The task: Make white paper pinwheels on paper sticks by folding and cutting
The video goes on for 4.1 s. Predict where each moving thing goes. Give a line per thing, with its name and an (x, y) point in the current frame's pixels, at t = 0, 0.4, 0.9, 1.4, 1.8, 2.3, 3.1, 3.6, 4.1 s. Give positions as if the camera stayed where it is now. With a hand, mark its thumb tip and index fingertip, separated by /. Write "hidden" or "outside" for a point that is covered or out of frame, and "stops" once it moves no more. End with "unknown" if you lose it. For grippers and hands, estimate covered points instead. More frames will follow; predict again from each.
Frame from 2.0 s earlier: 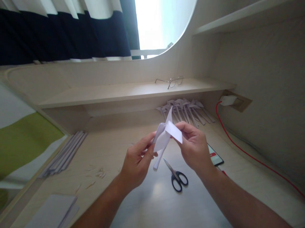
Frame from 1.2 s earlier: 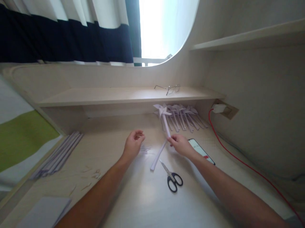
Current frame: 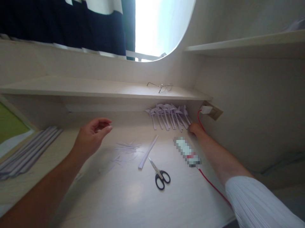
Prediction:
left hand: (114, 127)/(110, 123) (37, 163)/(33, 158) outside outside outside outside outside outside unknown

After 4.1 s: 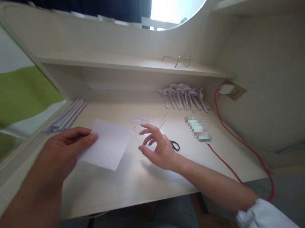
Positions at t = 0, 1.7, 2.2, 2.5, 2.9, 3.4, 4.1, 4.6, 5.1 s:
square white paper sheet: hidden (149, 141) (154, 137) (151, 136) (147, 146) (147, 148) (149, 148) (152, 144) (140, 163)
right hand: (141, 148)/(140, 127) (162, 142)/(160, 140) (162, 144)/(160, 141) (161, 143)/(160, 141) (154, 148)/(154, 149) (153, 152)/(156, 155) (155, 147)/(156, 148) (157, 143)/(159, 143) (150, 167)/(150, 167)

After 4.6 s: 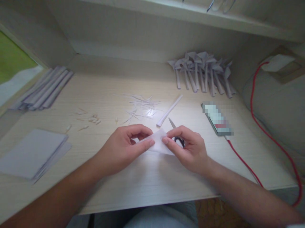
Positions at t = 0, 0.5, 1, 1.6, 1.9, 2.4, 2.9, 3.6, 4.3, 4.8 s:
square white paper sheet: (158, 142) (140, 165) (135, 168) (137, 165) (135, 163) (135, 161) (134, 160) (135, 161) (136, 161) (138, 155)
left hand: (155, 141)/(155, 141) (136, 175)/(138, 155) (123, 178)/(126, 176) (124, 180)/(127, 178) (127, 175)/(126, 178) (127, 168)/(125, 172) (126, 167)/(128, 165) (126, 167)/(128, 164) (125, 168)/(132, 160) (125, 169)/(138, 157)
right hand: (165, 140)/(167, 140) (153, 171)/(152, 170) (146, 173)/(147, 172) (147, 164)/(148, 164) (143, 157)/(145, 157) (140, 154)/(142, 154) (141, 154)/(141, 154) (141, 153)/(141, 154) (141, 152)/(142, 153) (142, 150)/(140, 141)

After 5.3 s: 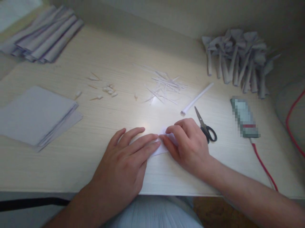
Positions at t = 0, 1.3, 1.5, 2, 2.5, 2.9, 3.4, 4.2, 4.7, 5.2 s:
square white paper sheet: (162, 144) (166, 146) (167, 144) (169, 144) (165, 132) (181, 113) (182, 107) (184, 106) (181, 99) (172, 81)
black-handled scissors: (204, 127) (204, 127) (204, 127) (204, 127) (204, 127) (204, 127) (204, 127) (210, 139) (203, 145) (224, 111)
left hand: (147, 154)/(162, 144) (145, 156)/(150, 142) (153, 152)/(156, 139) (155, 157)/(159, 159) (177, 118)/(167, 112) (181, 119)/(169, 119) (178, 116)/(170, 120) (183, 111)/(176, 117) (179, 108)/(174, 109) (169, 93)/(165, 94)
right hand: (165, 135)/(169, 133) (163, 183)/(171, 151) (161, 186)/(166, 154) (180, 149)/(181, 131) (180, 138)/(179, 132) (191, 123)/(190, 118) (205, 120)/(201, 120) (220, 150)/(221, 153) (214, 156)/(215, 157) (215, 125)/(215, 128)

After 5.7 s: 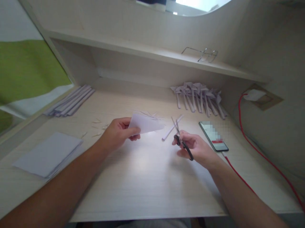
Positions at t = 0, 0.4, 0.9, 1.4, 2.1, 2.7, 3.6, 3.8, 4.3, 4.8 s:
square white paper sheet: (144, 123) (144, 123) (144, 122) (144, 123) (144, 126) (145, 126) (149, 132) (150, 136) (151, 137) (154, 140)
black-handled scissors: (180, 138) (177, 142) (173, 143) (171, 147) (169, 149) stops
left hand: (142, 130)/(140, 133) (142, 131)/(137, 134) (140, 130)/(138, 133) (140, 129)/(137, 135) (142, 131)/(138, 136) (142, 129)/(138, 135) (147, 134)/(140, 142) (148, 137)/(143, 144) (150, 136)/(145, 144) (152, 140)/(149, 146)
right hand: (175, 153)/(173, 145) (169, 156)/(170, 151) (165, 153)/(166, 152) (163, 158)/(169, 159) (162, 161)/(171, 162) (162, 159)/(177, 162) (161, 160)/(176, 162) (160, 162)/(172, 163) (160, 160)/(173, 162) (159, 160)/(173, 162)

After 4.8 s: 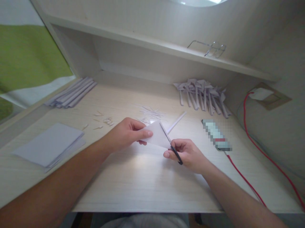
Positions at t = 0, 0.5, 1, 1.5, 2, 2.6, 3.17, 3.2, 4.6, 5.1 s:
square white paper sheet: (157, 135) (158, 137) (159, 142) (161, 137) (158, 143) (157, 135) (149, 122) (149, 123) (149, 124) (150, 128)
black-handled scissors: (171, 143) (171, 143) (173, 139) (180, 134) (180, 135) (179, 135) (169, 146) stops
left hand: (155, 134)/(152, 140) (157, 138)/(154, 144) (157, 142)/(151, 149) (158, 131)/(152, 137) (159, 133)/(154, 144) (163, 137)/(162, 143) (154, 125)/(153, 127) (154, 125)/(153, 127) (155, 127)/(154, 129) (157, 131)/(156, 133)
right hand: (162, 155)/(175, 157) (162, 154)/(171, 157) (164, 148)/(173, 153) (166, 141)/(170, 147) (167, 141)/(170, 145) (166, 142)/(169, 145) (160, 156)/(169, 159) (160, 156)/(169, 159) stops

